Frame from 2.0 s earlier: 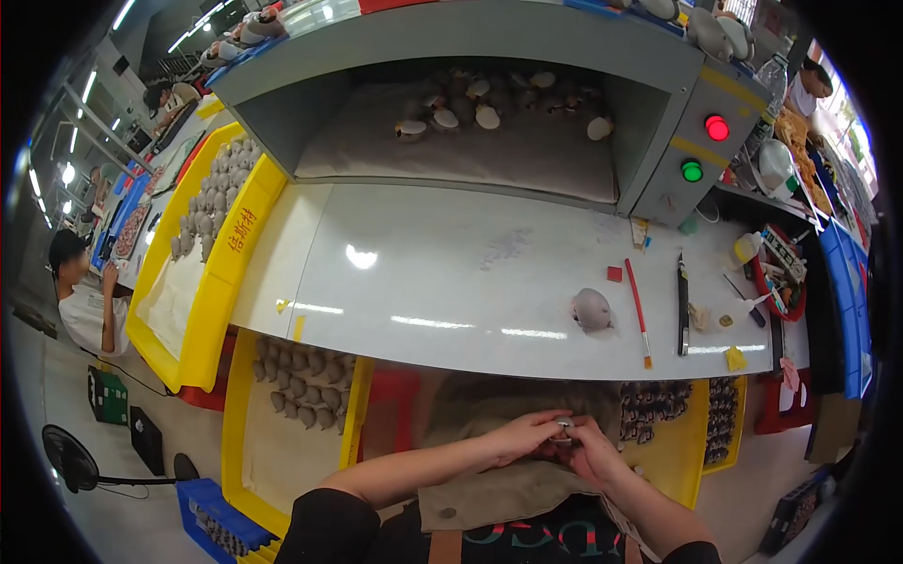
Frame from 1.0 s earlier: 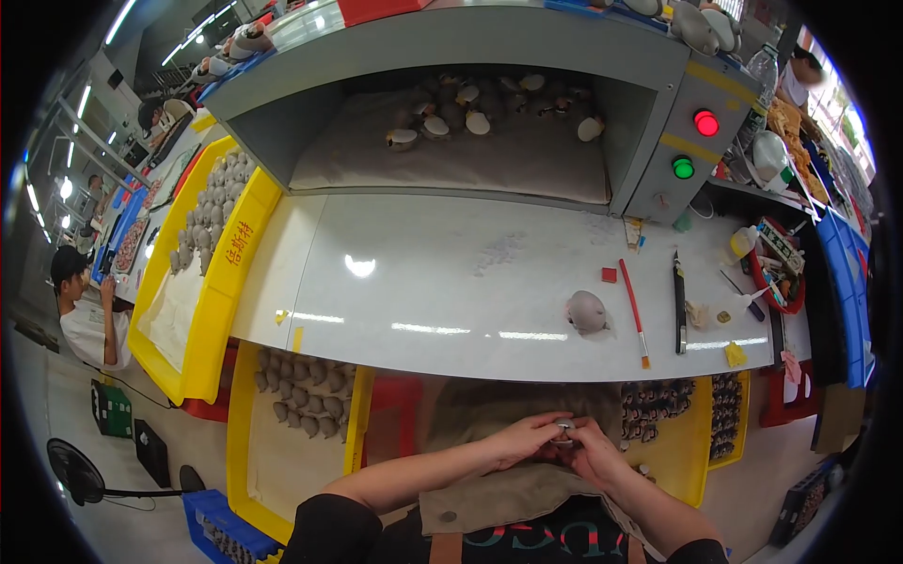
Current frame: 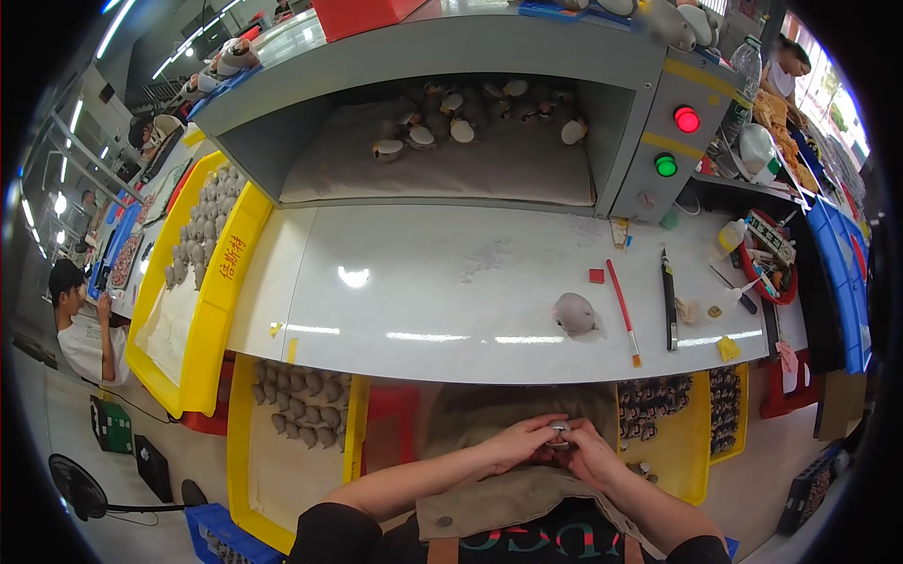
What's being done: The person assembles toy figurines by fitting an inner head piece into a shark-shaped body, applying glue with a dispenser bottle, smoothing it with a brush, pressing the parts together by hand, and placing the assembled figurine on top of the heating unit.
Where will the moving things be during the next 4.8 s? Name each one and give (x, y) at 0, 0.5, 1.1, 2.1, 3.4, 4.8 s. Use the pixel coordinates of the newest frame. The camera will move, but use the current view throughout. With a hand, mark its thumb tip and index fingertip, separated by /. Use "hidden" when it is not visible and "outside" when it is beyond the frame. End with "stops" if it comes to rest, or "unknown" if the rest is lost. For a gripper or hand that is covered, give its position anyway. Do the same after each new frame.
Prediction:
gray shark figurine with inner head piece: (559, 431) (560, 431) (560, 430) (534, 446) (544, 451) outside
left hand: (556, 430)/(567, 418) (555, 431)/(567, 418) (556, 430)/(567, 417) (532, 448)/(544, 423) (524, 432)/(543, 427) (410, 323)/(412, 302)
right hand: (565, 432)/(563, 426) (566, 431)/(563, 427) (565, 431)/(563, 426) (543, 447)/(541, 438) (531, 467)/(555, 435) outside

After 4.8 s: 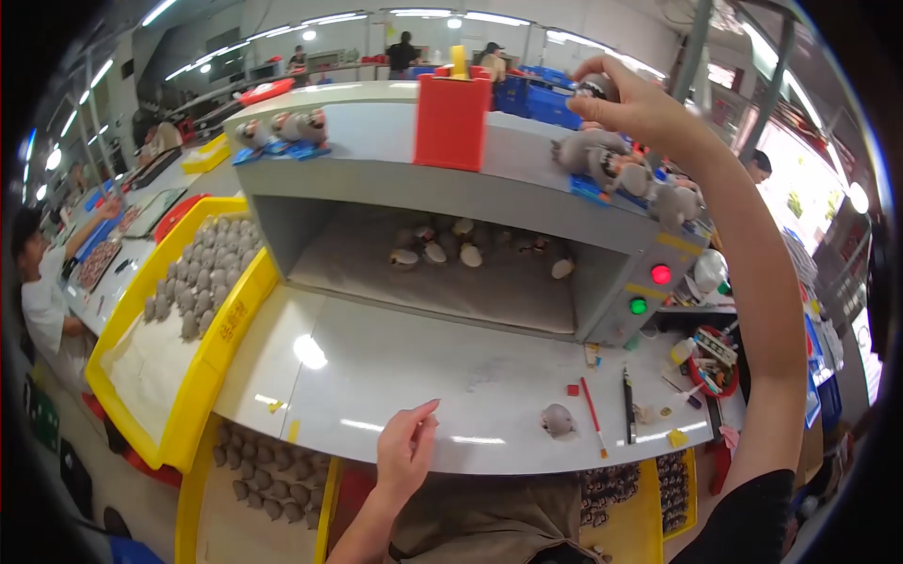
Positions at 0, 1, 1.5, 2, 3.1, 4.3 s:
gray shark figurine with inner head piece: (594, 92) (533, 123) (527, 139) (535, 149) (542, 144) (542, 144)
left hand: (430, 423)/(434, 407) (427, 430)/(429, 408) outside unknown
right hand: (579, 108)/(583, 87) (533, 141)/(526, 119) (527, 151)/(522, 132) (530, 151)/(524, 130) unknown

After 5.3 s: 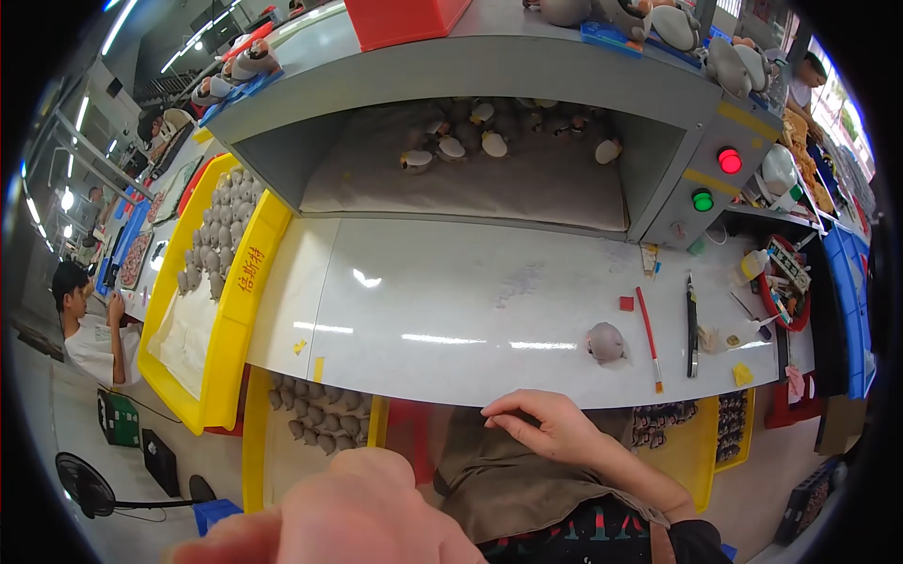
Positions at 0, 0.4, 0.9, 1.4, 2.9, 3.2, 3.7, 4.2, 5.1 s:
right hand: (502, 423)/(489, 412) (501, 422)/(490, 413) (501, 422)/(491, 412) (501, 421)/(491, 411) (623, 430)/(575, 451) (640, 452)/(590, 438) (597, 493)/(547, 469) (602, 501)/(561, 507) (526, 398)/(526, 388)

